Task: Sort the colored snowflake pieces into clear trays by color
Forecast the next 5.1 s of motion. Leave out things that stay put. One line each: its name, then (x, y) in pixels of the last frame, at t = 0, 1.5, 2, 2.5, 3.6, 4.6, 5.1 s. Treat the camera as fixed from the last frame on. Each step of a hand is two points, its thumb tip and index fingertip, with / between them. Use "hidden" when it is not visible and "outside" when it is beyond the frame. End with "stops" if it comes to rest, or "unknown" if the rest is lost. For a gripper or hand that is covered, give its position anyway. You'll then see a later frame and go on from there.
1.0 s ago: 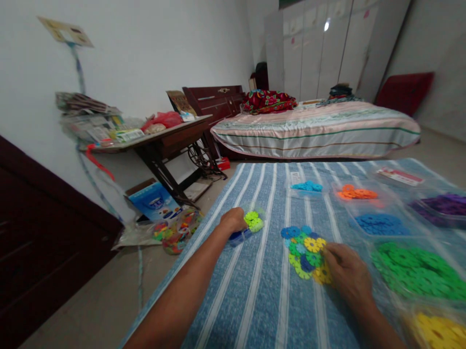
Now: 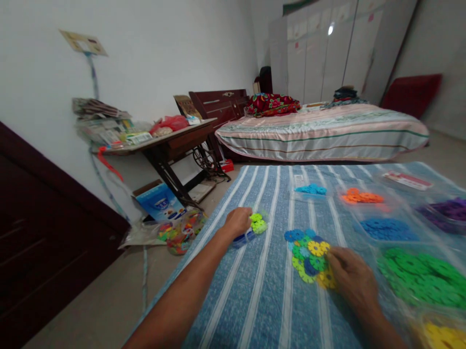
small bunch of yellow snowflake pieces: (318, 248) (318, 248) (318, 248) (318, 248) (318, 248) (321, 239) (328, 238)
left hand: (248, 221)/(251, 220) (244, 237)/(254, 231) (244, 232)/(252, 229) (239, 217)/(246, 214) (235, 214)/(230, 209) (316, 241)/(313, 243) (323, 231)/(325, 244)

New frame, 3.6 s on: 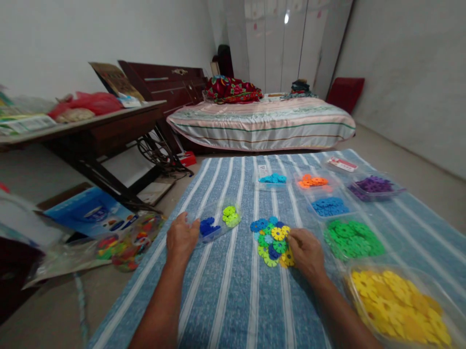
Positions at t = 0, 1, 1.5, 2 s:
left hand: (195, 219)/(189, 214) (279, 231)/(276, 233) (283, 222)/(285, 234) (304, 232)/(310, 235)

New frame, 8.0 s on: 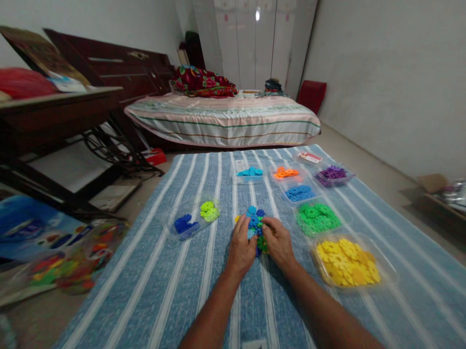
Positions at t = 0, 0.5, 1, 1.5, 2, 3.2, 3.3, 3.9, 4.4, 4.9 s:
pile of mixed snowflake pieces: (255, 227) (251, 236) (253, 237) (254, 231) (256, 226) (256, 229) (256, 230) (255, 237) stops
green snowflake piece: hidden hidden hidden hidden hidden hidden (259, 232) (263, 233) (299, 210) hidden
left hand: (252, 235)/(251, 217) (244, 231)/(244, 216) (245, 234)/(249, 219) (245, 234)/(253, 223) (250, 231)/(256, 222) (248, 231)/(254, 223) (247, 231)/(253, 223) (240, 231)/(247, 223) stops
right hand: (264, 226)/(259, 222) (261, 233)/(256, 231) (263, 239)/(258, 235) (259, 237)/(257, 235) (260, 233)/(259, 234) (262, 232)/(259, 235) (262, 233)/(258, 235) (267, 234)/(264, 234) (305, 209)/(302, 208) (276, 237)/(270, 235)

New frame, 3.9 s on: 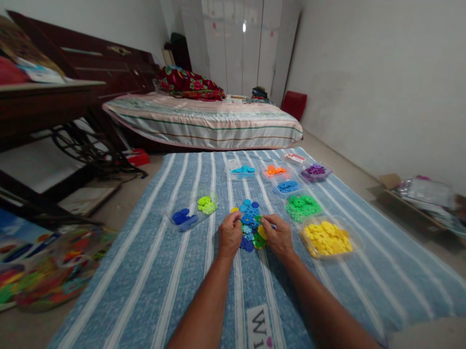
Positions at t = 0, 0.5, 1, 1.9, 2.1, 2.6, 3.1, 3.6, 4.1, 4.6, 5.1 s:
green snowflake piece: (259, 219) (289, 197) hidden hidden hidden hidden hidden hidden hidden hidden hidden
large yellow snowflake piece: (262, 232) (262, 232) (262, 232) (262, 232) (262, 232) (262, 232) (262, 232) (262, 232) (265, 231) (266, 232) (318, 231)
right hand: (263, 219)/(259, 221) (294, 195)/(292, 196) (270, 222)/(265, 222) (265, 239)/(263, 234) (266, 238)/(263, 233) (267, 236)/(265, 229) (298, 229)/(296, 224) (263, 231)/(265, 232) (264, 234)/(263, 230) (265, 234)/(264, 229) (314, 227)/(314, 221)

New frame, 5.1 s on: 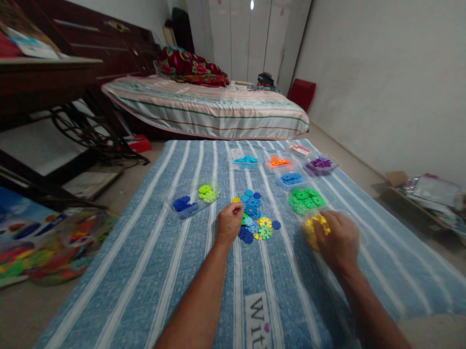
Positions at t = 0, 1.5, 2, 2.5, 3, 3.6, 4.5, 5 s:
yellow snowflake piece: hidden (264, 226) (264, 226) (263, 223) (262, 222) (347, 226) hidden hidden
right hand: (316, 220)/(317, 214) (275, 224)/(271, 231) (268, 222)/(267, 223) (263, 229)/(266, 225) (268, 225)/(263, 225) (335, 217)/(330, 216) (251, 215)/(251, 213) (252, 210)/(251, 217)

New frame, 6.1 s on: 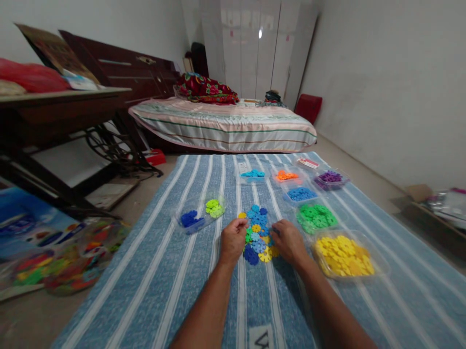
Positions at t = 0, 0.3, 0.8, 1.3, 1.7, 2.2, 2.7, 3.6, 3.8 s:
blue snowflake piece: hidden hidden (267, 230) (273, 213) hidden hidden hidden hidden hidden
small green snowflake piece: hidden hidden hidden hidden (248, 233) (249, 228) (292, 209) hidden hidden
right hand: (273, 232)/(272, 235) (272, 234)/(270, 233) (263, 235)/(265, 233) (279, 209)/(277, 215) (258, 228)/(258, 225) (249, 236)/(248, 237) (295, 211)/(291, 214) (261, 243)/(261, 242) (260, 239)/(261, 240)

